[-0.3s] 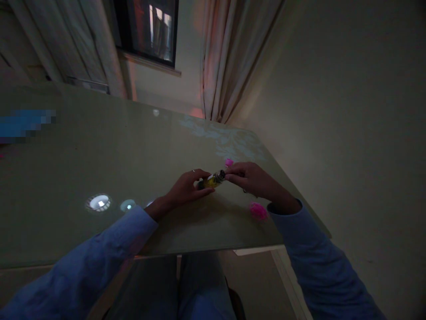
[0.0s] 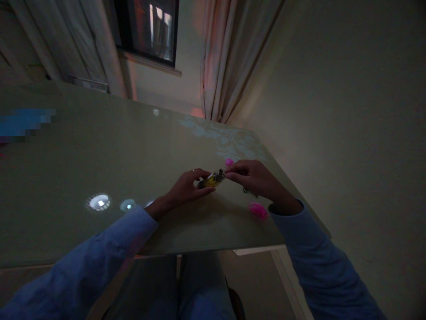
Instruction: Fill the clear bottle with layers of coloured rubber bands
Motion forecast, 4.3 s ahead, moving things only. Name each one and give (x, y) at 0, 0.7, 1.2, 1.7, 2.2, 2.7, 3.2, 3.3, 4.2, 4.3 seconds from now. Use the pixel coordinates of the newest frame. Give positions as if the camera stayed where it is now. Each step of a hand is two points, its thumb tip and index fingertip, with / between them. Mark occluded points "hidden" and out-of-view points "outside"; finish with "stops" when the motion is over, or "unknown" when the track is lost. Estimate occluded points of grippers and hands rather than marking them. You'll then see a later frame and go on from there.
clear bottle with coloured rubber bands: (212, 180) (210, 182) (209, 184) (209, 182) (212, 178) (213, 183) (222, 188) (224, 193) (237, 210) (237, 210)
left hand: (214, 189)/(211, 178) (214, 190)/(212, 179) (214, 192)/(212, 182) (213, 190)/(212, 179) (215, 188)/(214, 177) (212, 191)/(212, 181) (203, 172)/(202, 168) (201, 172)/(200, 168) (241, 192)/(243, 179) (241, 191)/(244, 179)
right hand: (227, 174)/(224, 176) (225, 184)/(215, 180) (224, 189)/(210, 190) (228, 182)/(217, 180) (226, 190)/(228, 174) (210, 187)/(217, 173) (221, 187)/(227, 178) (223, 192)/(229, 181) (225, 213)/(235, 197) (225, 213)/(235, 197)

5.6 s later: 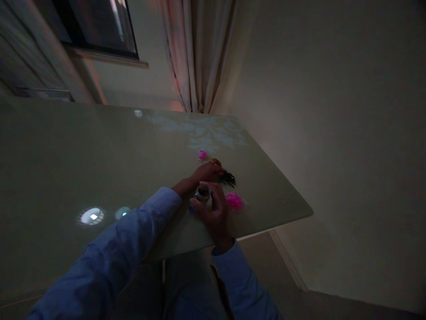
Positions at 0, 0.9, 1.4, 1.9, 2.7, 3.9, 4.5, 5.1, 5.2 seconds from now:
clear bottle with coloured rubber bands: (200, 198) (200, 196) (201, 196) (203, 195) (204, 194) (179, 173) (175, 175) stops
small bunch of black rubber bands: hidden hidden hidden (222, 168) (221, 168) (160, 164) (166, 171) hidden hidden
left hand: (221, 173)/(223, 173) (222, 177)/(224, 176) (219, 170)/(222, 170) (219, 168)/(219, 168) (220, 168)/(218, 170) (157, 162)/(158, 165) (163, 168)/(166, 169) (166, 173)/(170, 173) (166, 174)/(170, 175)
right hand: (193, 199)/(199, 185) (192, 198)/(198, 185) (195, 197)/(201, 184) (197, 196)/(202, 183) (196, 195)/(202, 183) (172, 177)/(172, 163) (168, 179)/(166, 166) (164, 181)/(163, 167) (163, 183)/(162, 168)

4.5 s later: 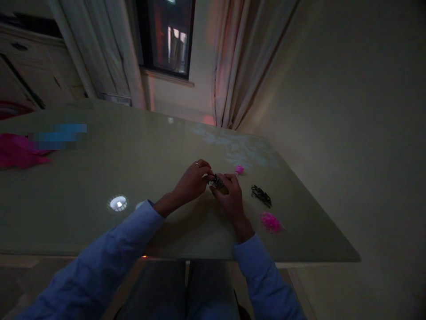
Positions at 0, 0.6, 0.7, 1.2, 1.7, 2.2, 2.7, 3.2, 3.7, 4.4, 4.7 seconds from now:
clear bottle with coloured rubber bands: (218, 184) (219, 185) (219, 186) (219, 187) (216, 190) (215, 189) (217, 190) (218, 189) (222, 185) (205, 165) (201, 162)
left hand: (209, 175)/(212, 177) (213, 181)/(215, 181) (213, 182)/(216, 183) (217, 180)/(219, 183) (217, 177)/(214, 177) (219, 172)/(217, 179) (218, 186)/(220, 180) (219, 194)/(221, 187) (219, 194)/(221, 168) (209, 174)/(207, 163) (206, 170)/(202, 160)
right hand: (212, 186)/(213, 174) (209, 187)/(211, 175) (209, 188)/(211, 175) (208, 188)/(212, 175) (207, 191)/(210, 178) (207, 191)/(210, 178) (212, 189)/(212, 178) (214, 192)/(213, 177) (217, 185)/(220, 173) (207, 189)/(209, 182) (196, 201)/(196, 197)

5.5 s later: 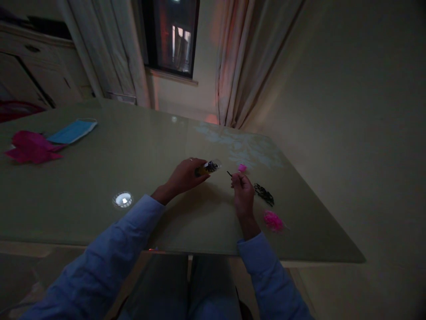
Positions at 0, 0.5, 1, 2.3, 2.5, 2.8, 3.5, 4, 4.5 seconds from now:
clear bottle with coloured rubber bands: (208, 168) (212, 178) stops
left hand: (207, 175)/(207, 165) (209, 183)/(212, 175) (211, 186)/(214, 178) stops
right hand: (233, 174)/(231, 178) (228, 176)/(227, 181) (225, 181)/(221, 186) (277, 207)/(272, 191) (273, 205)/(269, 191) (274, 203)/(270, 192) (270, 200)/(271, 201) (273, 196)/(270, 197) (268, 202)/(267, 198)

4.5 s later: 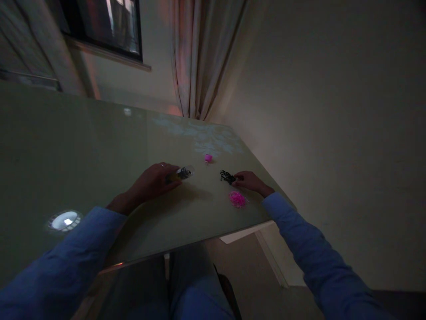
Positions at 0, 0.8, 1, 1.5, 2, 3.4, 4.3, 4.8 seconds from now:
small bunch of black rubber bands: (233, 180) (232, 175) (232, 174) (234, 170) (220, 161) (195, 161) (193, 166) (193, 170)
left hand: (180, 181)/(181, 172) (180, 180)/(181, 174) (180, 181)/(180, 174) (181, 181)/(181, 173) (184, 183)/(184, 172) (188, 183)/(187, 172) stops
right hand: (233, 184)/(232, 181) (234, 176)/(233, 177) (235, 174)/(234, 175) (233, 169)/(236, 173) (221, 160)/(222, 165) (194, 161)/(195, 165) (195, 168)/(196, 168) (196, 169)/(196, 170)

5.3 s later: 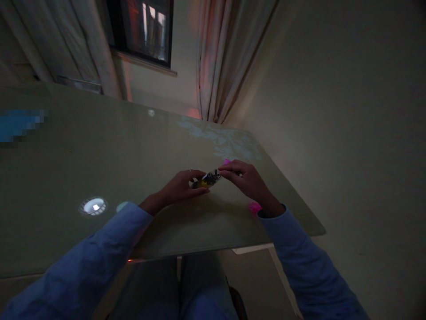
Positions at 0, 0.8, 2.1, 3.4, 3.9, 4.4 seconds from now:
clear bottle with coloured rubber bands: (207, 180) (204, 184) (207, 175) (219, 203) (222, 202) (222, 200)
left hand: (208, 190)/(209, 178) (206, 192)/(207, 180) (209, 186)/(210, 177) (224, 187)/(226, 177) (235, 184)/(237, 179) (237, 187)/(239, 179)
right hand: (220, 171)/(217, 171) (209, 190)/(208, 184) (204, 182)/(214, 164) (217, 206)/(220, 189) (218, 205)/(222, 189) (219, 202)/(222, 187)

